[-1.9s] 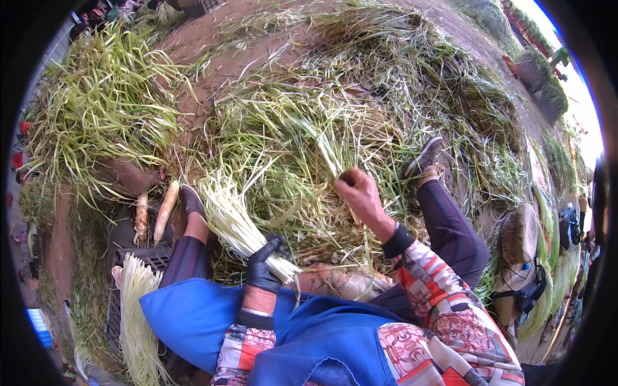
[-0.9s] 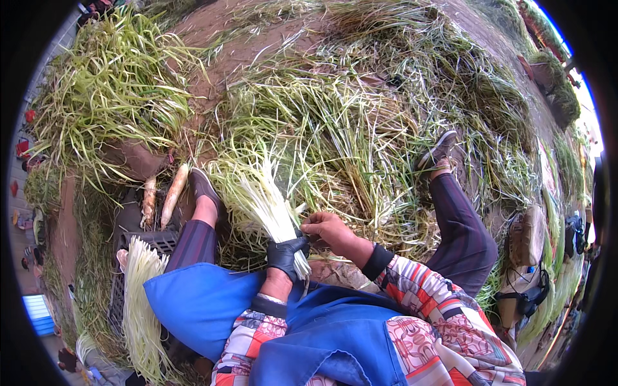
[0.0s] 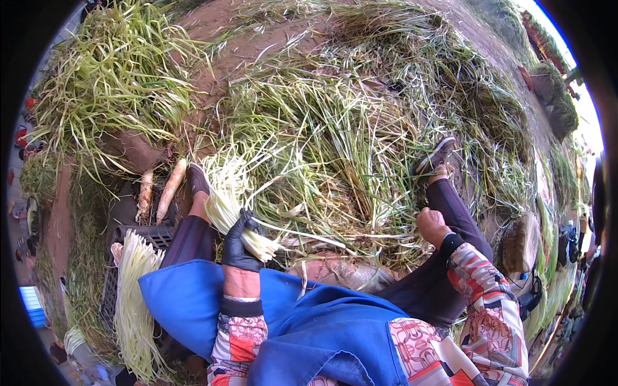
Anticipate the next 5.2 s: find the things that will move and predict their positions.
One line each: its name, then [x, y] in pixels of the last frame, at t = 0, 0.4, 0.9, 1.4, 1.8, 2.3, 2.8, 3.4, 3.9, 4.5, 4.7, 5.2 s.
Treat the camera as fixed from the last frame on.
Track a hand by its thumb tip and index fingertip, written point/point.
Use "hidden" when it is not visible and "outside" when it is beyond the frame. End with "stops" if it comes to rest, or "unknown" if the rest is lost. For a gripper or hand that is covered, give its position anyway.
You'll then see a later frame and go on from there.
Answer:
bundle of pale yellow chives: [230, 214] [249, 210] [261, 211] [245, 209] [259, 209] [275, 213] [246, 213] [260, 209] [262, 206] [256, 210] [216, 199] [244, 208]
leafy chive stalk: hidden hidden hidden hidden [324, 188] [310, 214] [291, 225] [315, 187] hidden hidden hidden hidden
left hand: [245, 216]/[245, 209] [271, 222]/[270, 218] [290, 231]/[294, 222] [267, 219]/[270, 206] [293, 227]/[294, 222] [305, 242]/[304, 236] [268, 224]/[270, 216] [294, 234]/[291, 227] [286, 236]/[284, 230] [254, 234]/[266, 224] [220, 223]/[225, 207] [274, 225]/[276, 217]
right hand: [423, 225]/[421, 223] [305, 262]/[306, 262] [311, 241]/[320, 248] [347, 206]/[350, 204] [331, 234]/[334, 233] [318, 241]/[317, 248] [423, 212]/[423, 210] [319, 191]/[314, 195] [394, 79]/[379, 89] [325, 176]/[326, 181] [359, 198]/[367, 194] [386, 190]/[389, 190]

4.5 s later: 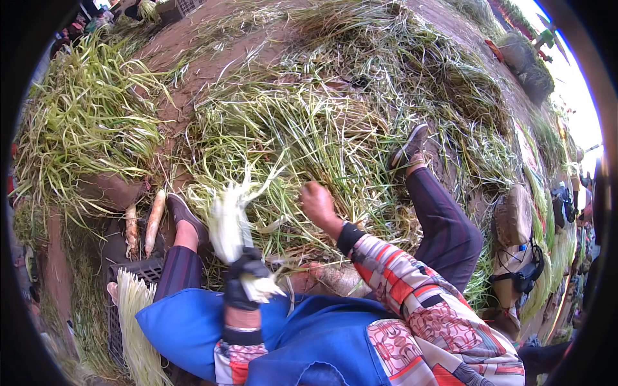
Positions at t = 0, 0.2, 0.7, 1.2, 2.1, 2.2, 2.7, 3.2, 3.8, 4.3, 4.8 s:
bundle of pale yellow chives: [232, 234] [191, 230] [221, 233] [239, 235] [218, 237] [223, 235] [230, 233] [235, 229] [237, 229] [258, 237] [236, 232]
leafy chive stalk: hidden hidden [338, 163] [271, 224] [273, 237] [268, 242] [276, 201] [290, 200] hidden hidden hidden
left hand: [234, 258]/[244, 246] [199, 252]/[201, 237] [253, 245]/[253, 237] [279, 249]/[279, 247] [251, 237]/[252, 237] [256, 239]/[256, 237] [269, 242]/[266, 240] [275, 242]/[273, 239] [272, 251]/[268, 246] [276, 254]/[287, 246] [277, 245]/[278, 240]
right hand: [298, 187]/[300, 191] [337, 203]/[345, 197] [363, 190]/[366, 190] [307, 288]/[307, 281] [414, 194]/[412, 191] [391, 192]/[393, 185] [284, 214]/[283, 218] [290, 219]/[290, 221] [334, 109]/[332, 122] [298, 188]/[304, 188] [313, 235]/[315, 232]

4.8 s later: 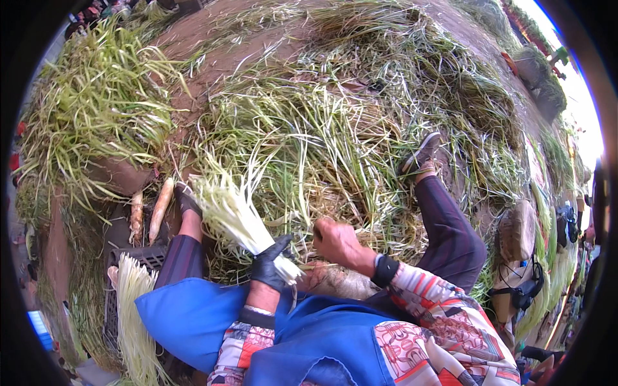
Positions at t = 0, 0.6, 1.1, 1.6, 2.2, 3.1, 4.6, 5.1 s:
bundle of pale yellow chives: [243, 226] [254, 228] [229, 231] [247, 225] [252, 220] [236, 225] [265, 227] [264, 228]
leafy chive stalk: [303, 193] [290, 220] [288, 240] [278, 222] hidden hidden hidden hidden
leafy chive stalk: hidden hidden hidden hidden hidden [314, 180] [291, 224] [286, 222]
left hand: [283, 241]/[285, 237] [288, 249]/[288, 246] [258, 237]/[260, 235] [276, 240]/[281, 236] [277, 255]/[273, 253] [270, 241]/[272, 236] [296, 249]/[300, 242] [295, 248]/[292, 241]
right hand: [320, 234]/[322, 231] [290, 238]/[292, 245] [411, 227]/[412, 226] [286, 235]/[287, 237] [366, 93]/[361, 101] [329, 212]/[333, 212] [318, 278]/[320, 276] [295, 241]/[304, 242]

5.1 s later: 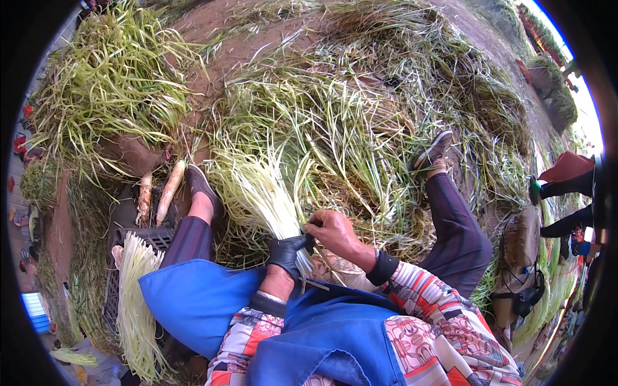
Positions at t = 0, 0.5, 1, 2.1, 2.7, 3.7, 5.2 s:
bundle of pale yellow chives: [276, 212] [271, 214] [252, 210] [270, 202] [273, 215] [264, 210] [249, 210]
leafy chive stalk: [299, 207] [301, 229] [295, 236] hidden hidden hidden hidden
left hand: [307, 234]/[304, 227] [296, 229]/[300, 228] [280, 222]/[285, 219] [279, 243]/[274, 243] [306, 241]/[310, 235] [298, 232]/[293, 229] [283, 231]/[288, 222]
right hand: [308, 227]/[316, 229] [332, 261]/[336, 264] [389, 217]/[385, 213] [409, 16]/[397, 23] [299, 166]/[300, 166] [324, 262]/[329, 257] [315, 201]/[316, 210]

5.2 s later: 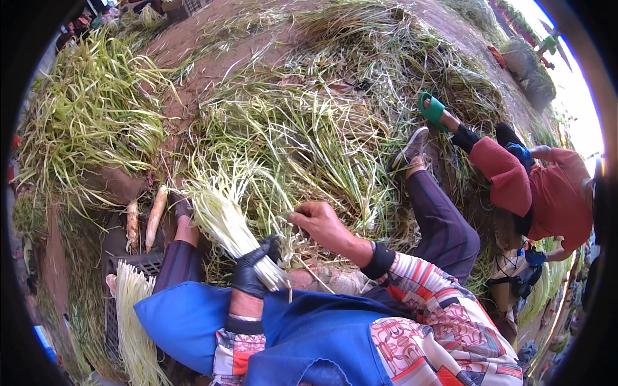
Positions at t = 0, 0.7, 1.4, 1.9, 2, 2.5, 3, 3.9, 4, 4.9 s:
bundle of pale yellow chives: [230, 230] [218, 224] [250, 225] [226, 228] [223, 225] [237, 220] [244, 218] [252, 225] [250, 223] [254, 230]
leafy chive stalk: hidden [304, 149] [280, 222] [286, 240] [282, 235] [265, 216] hidden hidden hidden hidden
left hand: [265, 247]/[268, 237] [251, 245]/[251, 235] [284, 247]/[282, 243] [261, 235]/[254, 232] [257, 233]/[251, 231] [273, 238]/[264, 229] [274, 250]/[271, 249] [282, 251]/[276, 242] [282, 252]/[276, 244] [282, 253]/[293, 244]
right hand: [291, 215]/[294, 223] [329, 173]/[328, 173] [295, 252]/[296, 253] [345, 231]/[347, 232] [384, 210]/[384, 211] [271, 233]/[276, 233] [408, 91]/[399, 97] [280, 238]/[286, 234] [287, 220]/[293, 220] [276, 196]/[281, 206]

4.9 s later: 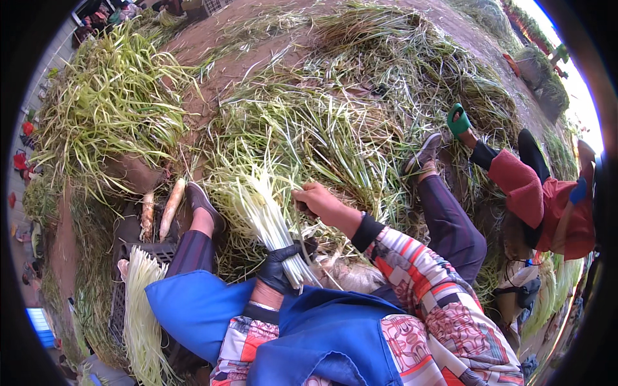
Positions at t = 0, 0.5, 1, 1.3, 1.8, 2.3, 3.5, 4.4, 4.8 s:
bundle of pale yellow chives: [268, 224] [280, 214] [264, 223] [271, 219] [251, 202] [295, 112] [447, 220] [315, 310] [288, 320]
left hand: [295, 247]/[306, 239] [299, 235]/[317, 237] [285, 229]/[289, 227] [293, 227]/[298, 228] [246, 200]/[251, 201] [197, 205]/[193, 180] [222, 184]/[221, 136] [302, 285]/[282, 260] [261, 293]/[245, 265]
right hand: [292, 192]/[297, 202] [315, 253]/[319, 249] [370, 255]/[365, 259] [370, 233]/[379, 209] [325, 235]/[310, 242] [352, 320]/[347, 290] [431, 240]/[409, 204] [294, 324]/[289, 301] [257, 319]/[253, 298]

